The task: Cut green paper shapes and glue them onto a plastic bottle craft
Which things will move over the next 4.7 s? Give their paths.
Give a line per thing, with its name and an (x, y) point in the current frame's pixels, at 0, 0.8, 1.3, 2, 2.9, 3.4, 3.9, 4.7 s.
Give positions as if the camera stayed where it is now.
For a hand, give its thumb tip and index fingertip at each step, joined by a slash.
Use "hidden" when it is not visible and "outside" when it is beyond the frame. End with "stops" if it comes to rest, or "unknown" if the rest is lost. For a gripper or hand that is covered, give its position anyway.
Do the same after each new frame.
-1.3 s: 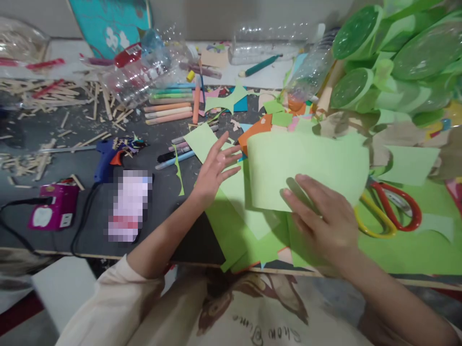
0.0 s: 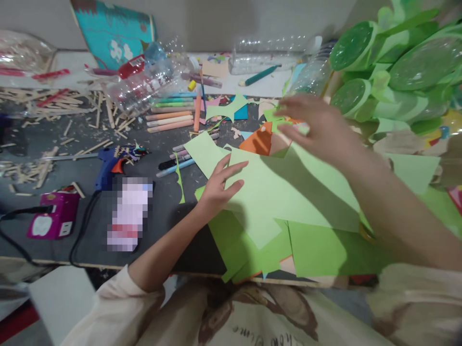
light green paper sheet: (292, 187) (292, 187) (292, 187) (288, 172) (291, 173) (293, 174) stops
clear plastic bottle with white cap: (271, 55) (254, 41) (253, 85) (250, 160) (255, 164) (257, 162) (255, 162) (257, 157)
left hand: (243, 181)/(246, 165) (237, 176)/(236, 157) (233, 180)/(236, 156) (241, 177)/(241, 155) (242, 181)/(245, 154) stops
right hand: (275, 126)/(269, 119) (242, 59)/(257, 33) unknown

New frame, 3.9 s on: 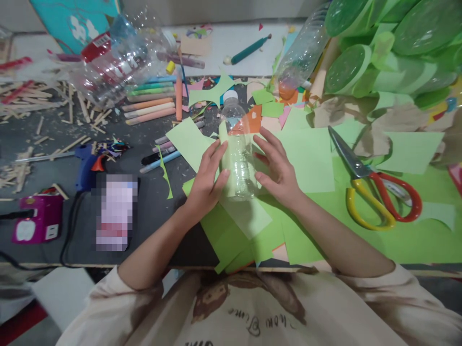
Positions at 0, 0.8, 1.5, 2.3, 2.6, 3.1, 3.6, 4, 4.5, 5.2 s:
light green paper sheet: (280, 161) (280, 161) (276, 160) (275, 160) (276, 161) (274, 162) (276, 163) (277, 163) (276, 163) (250, 161)
clear plastic bottle with white cap: (237, 152) (237, 146) (237, 142) (238, 152) (239, 152) (239, 153) (240, 154) stops
left hand: (227, 172)/(229, 144) (227, 174)/(230, 143) (236, 183)/(234, 144) (240, 189)/(239, 146) (240, 190)/(240, 147) (240, 190)/(241, 147) (241, 190)/(242, 147) (240, 189)/(242, 147) (242, 193)/(243, 148) (258, 194)/(242, 142)
right hand: (255, 175)/(248, 138) (250, 179)/(241, 144) (247, 183)/(246, 142) (248, 185)/(246, 146) (246, 187)/(244, 145) (245, 189)/(244, 147) (245, 185)/(243, 145) (246, 183)/(243, 144) (245, 185)/(242, 146) (254, 170)/(244, 151)

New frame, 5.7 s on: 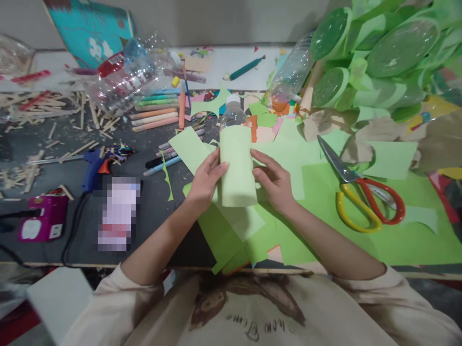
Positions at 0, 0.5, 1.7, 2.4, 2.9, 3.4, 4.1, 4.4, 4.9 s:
light green paper sheet: (242, 166) (236, 170) (235, 173) (236, 177) (230, 171) (225, 168) (234, 158) (256, 155) (263, 174)
clear plastic bottle with white cap: (236, 157) (231, 158) (230, 160) (235, 162) (220, 155) (214, 156) (219, 154) (235, 157) (252, 188)
left hand: (228, 162)/(228, 149) (230, 165)/(228, 152) (236, 176)/(230, 157) (240, 181)/(232, 158) (219, 165)/(221, 153) (212, 164)/(223, 161) (198, 154)/(213, 150) (182, 146)/(209, 149) (246, 193)/(238, 188)
right hand: (252, 171)/(243, 153) (244, 180)/(239, 166) (237, 187)/(240, 174) (243, 190)/(243, 177) (268, 161)/(258, 161) (242, 190)/(229, 170) (256, 185)/(251, 154) (283, 158)/(273, 140) (276, 160)/(267, 143)

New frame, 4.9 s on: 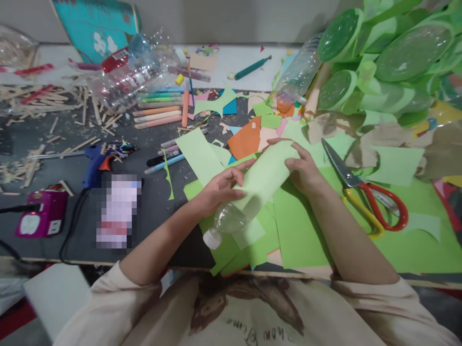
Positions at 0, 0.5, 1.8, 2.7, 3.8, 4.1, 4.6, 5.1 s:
light green paper sheet: (266, 176) (257, 163) (262, 162) (268, 157) (274, 154) stops
clear plastic bottle with white cap: (254, 190) (253, 180) (263, 175) (268, 173) (275, 171) stops
blue hot glue gun: (97, 160) (97, 160) (97, 160) hidden (197, 159) (198, 162) stops
left hand: (249, 195)/(240, 189) (247, 189)/(235, 179) (242, 195)/(234, 158) unknown
right hand: (280, 162)/(271, 145) (263, 172)/(233, 163) (267, 170)/(249, 159) (274, 162)/(255, 158) (284, 154)/(263, 156) (285, 154)/(264, 153) (284, 152)/(262, 155) (284, 152)/(264, 158)

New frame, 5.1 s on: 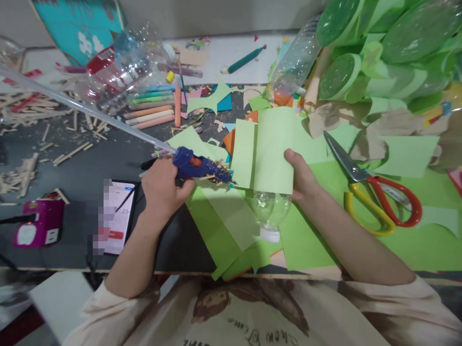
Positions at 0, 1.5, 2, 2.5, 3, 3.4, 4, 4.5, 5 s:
light green paper sheet: (271, 152) (262, 176) (263, 172) (264, 167) (258, 157) (255, 152) (261, 152) (265, 148) (252, 162)
clear plastic bottle with white cap: (274, 170) (268, 189) (269, 186) (270, 183) (260, 173) (254, 168) (259, 168) (262, 164) (252, 179)
blue hot glue gun: (193, 165) (169, 146) (128, 135) (80, 162) stops
left hand: (186, 175)/(180, 173) (162, 162)/(164, 158) (150, 160)/(120, 135) (101, 173)/(79, 178) (220, 166)/(233, 165) (225, 183)/(241, 170) (232, 195)/(247, 172) (233, 200)/(249, 175) (230, 196)/(239, 165)
right hand: (283, 149)/(262, 155) (266, 181)/(246, 172) unknown

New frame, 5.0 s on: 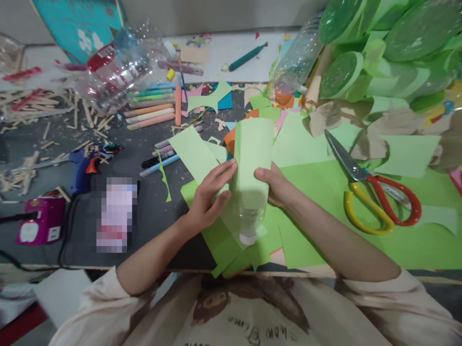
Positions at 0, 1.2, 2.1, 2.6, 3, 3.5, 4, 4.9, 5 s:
light green paper sheet: (253, 161) (261, 162) (252, 168) (251, 172) (244, 167) (259, 160) (256, 174) (258, 157) (263, 151)
clear plastic bottle with white cap: (252, 178) (267, 181) (262, 185) (262, 190) (256, 187) (267, 178) (266, 190) (260, 176) (265, 171)
left hand: (230, 195)/(240, 164) (245, 227)/(260, 188) (263, 243)/(271, 195) (235, 184)/(230, 134) (265, 248)/(282, 194) (257, 222)/(263, 170) (227, 185)/(222, 134) (249, 201)/(253, 158) (255, 208)/(264, 167)
right hand: (252, 171)/(232, 158) (275, 150)/(234, 164) (256, 152)/(230, 171) (246, 160)/(230, 170) (247, 164)/(233, 178) (265, 146)/(241, 158) (256, 161)/(239, 174) (261, 153)/(243, 151) (272, 145)/(244, 152)

